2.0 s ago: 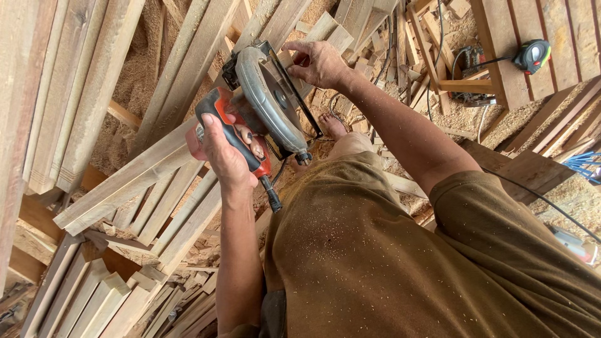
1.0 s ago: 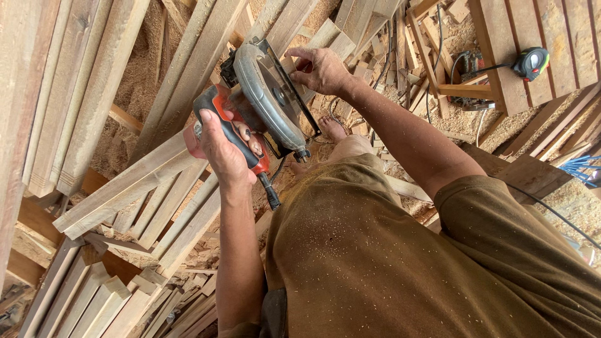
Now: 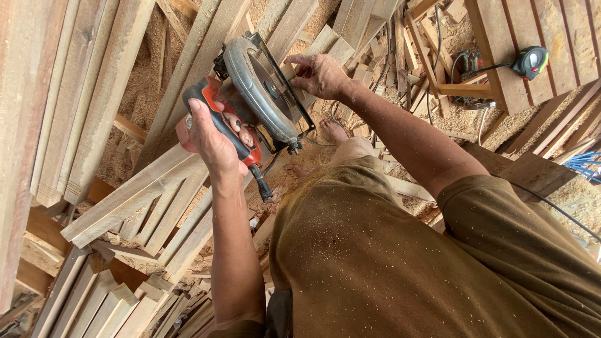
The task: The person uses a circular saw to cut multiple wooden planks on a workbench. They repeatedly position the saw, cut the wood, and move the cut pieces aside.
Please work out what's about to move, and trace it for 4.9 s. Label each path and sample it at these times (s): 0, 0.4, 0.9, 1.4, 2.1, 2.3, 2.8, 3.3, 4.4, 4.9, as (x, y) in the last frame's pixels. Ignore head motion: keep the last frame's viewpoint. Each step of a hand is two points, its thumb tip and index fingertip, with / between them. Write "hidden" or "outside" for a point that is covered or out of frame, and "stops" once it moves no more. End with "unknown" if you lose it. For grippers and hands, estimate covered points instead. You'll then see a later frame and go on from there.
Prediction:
red and grey circular saw: (242, 103) (239, 95) (264, 127) (237, 112) (258, 143) (252, 131) (241, 85) (188, 201) outside (179, 330)
pair of grooved wooden planks: (180, 162) (185, 161) (187, 160) (180, 168) (183, 171) (182, 169) (189, 155) (180, 149) (92, 148) (103, 28)
left hand: (188, 102)/(219, 107) (177, 85)/(211, 92) (216, 132)/(239, 131) (179, 106)/(209, 111) (210, 150)/(235, 148) (205, 133)/(232, 134) (186, 70)/(216, 79) (136, 232)/(161, 204) outside outside
right hand: (293, 83)/(287, 59) (295, 81)/(290, 57) (295, 81)/(292, 57) (291, 91)/(288, 69) (297, 90)/(292, 70) (298, 87)/(295, 67) (309, 70)/(305, 47) (315, 38)/outside (123, 169)/(72, 125) (10, 9)/outside

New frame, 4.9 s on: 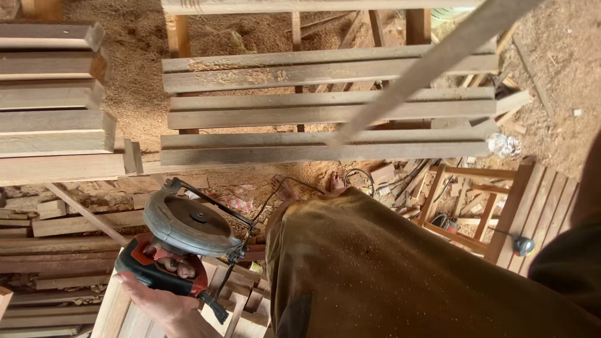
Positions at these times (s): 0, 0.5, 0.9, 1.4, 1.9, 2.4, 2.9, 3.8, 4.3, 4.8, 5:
red and grey circular saw: (183, 239) (204, 231) (231, 221) (288, 204) (373, 166) (431, 155) (448, 155) (443, 156) stops
pair of grooved wooden planks: (460, 45) (426, 115) (367, 112) (333, 108) (298, 91) (337, 99) (360, 108) (351, 107) (350, 106) (346, 105) (344, 106)
left hand: (120, 272)/(141, 244) (144, 254)/(167, 230) (181, 231)/(199, 203) (262, 209)/(259, 187) (356, 164)/(357, 155) (422, 143)/(420, 147) (440, 136)/(436, 144) (436, 140)/(427, 150) stops
right hand: (483, 3)/outside (451, 98)/(440, 114) (478, 135)/(506, 132) (484, 150)/(484, 155) (425, 126)/(433, 126) (425, 140)/(433, 127) (429, 144)/(439, 126) (424, 145)/(433, 127) (423, 146)/(432, 127) stops

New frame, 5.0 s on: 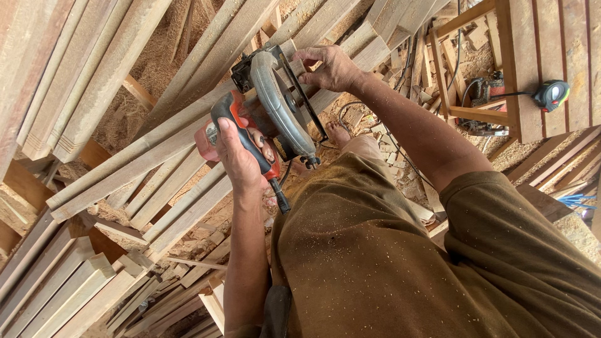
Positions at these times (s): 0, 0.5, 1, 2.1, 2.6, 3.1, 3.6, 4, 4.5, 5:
red and grey circular saw: (261, 115) (255, 115) (249, 112) (235, 91) (251, 133) (230, 103) (212, 107) (149, 211) (114, 285) (107, 293)
pair of grooved wooden planks: (176, 130) (174, 132) (170, 134) (167, 143) (169, 137) (162, 144) (158, 146) (152, 146) (166, 132) (255, 67)
left hand: (219, 125)/(245, 125) (212, 122)/(237, 122) (205, 116)/(232, 118) (180, 84)/(210, 92) (210, 135)/(231, 132) (183, 99)/(211, 106) (159, 109)/(192, 108) (95, 239)/(127, 201) (77, 319)/(87, 287) (73, 323)/(90, 292)
right hand: (302, 82)/(293, 54) (300, 85)/(291, 60) (298, 88)/(291, 61) (296, 86)/(288, 62) (291, 87)/(290, 70) (288, 89)/(288, 71) (291, 87)/(288, 68) (265, 107)/(249, 62) (205, 134)/(182, 103) (292, 73)/(257, 25)

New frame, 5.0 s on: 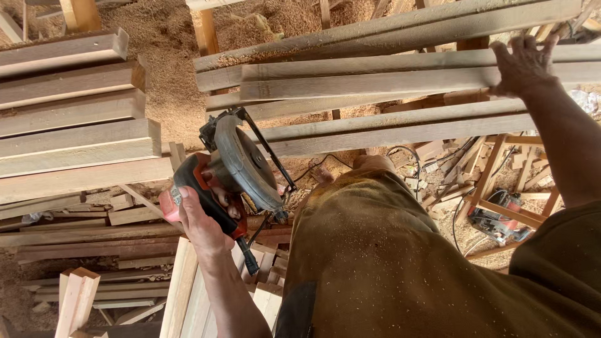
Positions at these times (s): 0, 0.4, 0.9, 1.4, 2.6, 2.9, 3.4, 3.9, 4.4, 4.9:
red and grey circular saw: (229, 178) (244, 167) (269, 158) (274, 147) (274, 145) (271, 143) (271, 142) (274, 141) (272, 136) (268, 109)
pair of grooved wooden planks: (441, 72) (433, 72) (426, 89) (412, 97) (415, 99) (414, 100) (418, 104) (420, 108) (423, 111) (430, 107)
left hand: (181, 188)/(202, 165) (202, 173)/(216, 150) (236, 153)/(256, 138) (238, 140)/(254, 125) (239, 143)/(250, 130) (234, 139)/(251, 138) (235, 138)/(256, 144) (239, 135)/(259, 142) (238, 127)/(256, 136) (224, 92)/(247, 106)
right hand: (474, 99)/(483, 45) (328, 107)/(326, 59) (319, 125)/(318, 89) (316, 123)/(317, 98) (314, 127)/(319, 103) (314, 128)/(318, 104) (315, 130)/(319, 106) (316, 134)/(320, 109) stops

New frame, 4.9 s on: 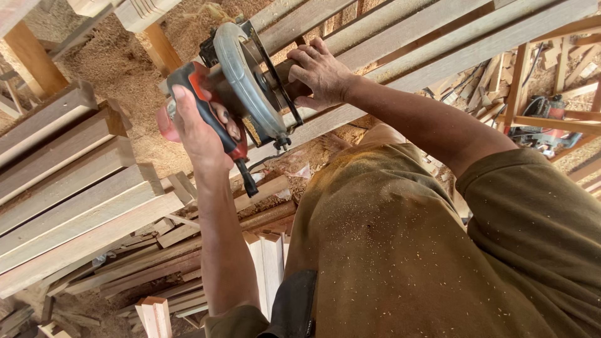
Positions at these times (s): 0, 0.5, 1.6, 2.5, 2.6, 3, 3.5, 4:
red and grey circular saw: (229, 94) (257, 147) (227, 136) (235, 248) (237, 264) (203, 286) (219, 272) (210, 282)
pair of grooved wooden planks: (404, 23) (400, 24) (401, 35) (331, 59) (276, 65) (86, 22) (100, 232) (100, 232)
pair of sawdust-covered wooden planks: (296, 14) (296, 14) (296, 14) (296, 14) (296, 14) (296, 14) (296, 14) (260, 66)
left hand: (175, 93)/(208, 99) (216, 155)/(226, 130) (174, 140)/(204, 126) (198, 296)/(212, 265) (202, 309)/(207, 276) outside/(169, 305) (177, 327)/(187, 291) outside/(172, 296)
right hand: (299, 101)/(294, 76) (298, 102)/(293, 74) (295, 112)/(287, 82) (370, 62)/(344, 20) (333, 52)/(303, 5) (224, 38)/outside outside (289, 97)/(252, 60)

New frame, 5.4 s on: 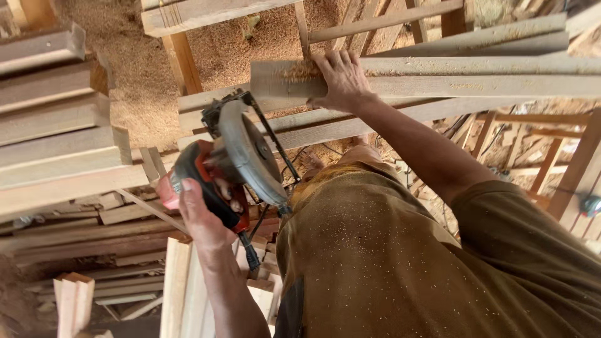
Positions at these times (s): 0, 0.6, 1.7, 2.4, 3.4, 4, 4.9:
red and grey circular saw: (229, 167) (260, 147) (261, 137) (261, 134) (259, 130) (255, 122) (252, 138)
pair of sawdust-covered wooden planks: (441, 77) (411, 93) (399, 97) (400, 99) (406, 102) stops
left hand: (188, 177)/(202, 147) (223, 141)/(244, 144) (225, 131)/(243, 136) (221, 127)/(243, 133) (219, 121)/(241, 128) (216, 109)/(236, 118) (214, 127)/(236, 129)
right hand: (308, 110)/(313, 53) (306, 114)/(315, 87) (302, 113)/(313, 83) (304, 115)/(313, 88) (304, 118)/(314, 93) (302, 118)/(313, 94) (298, 120)/(311, 92)

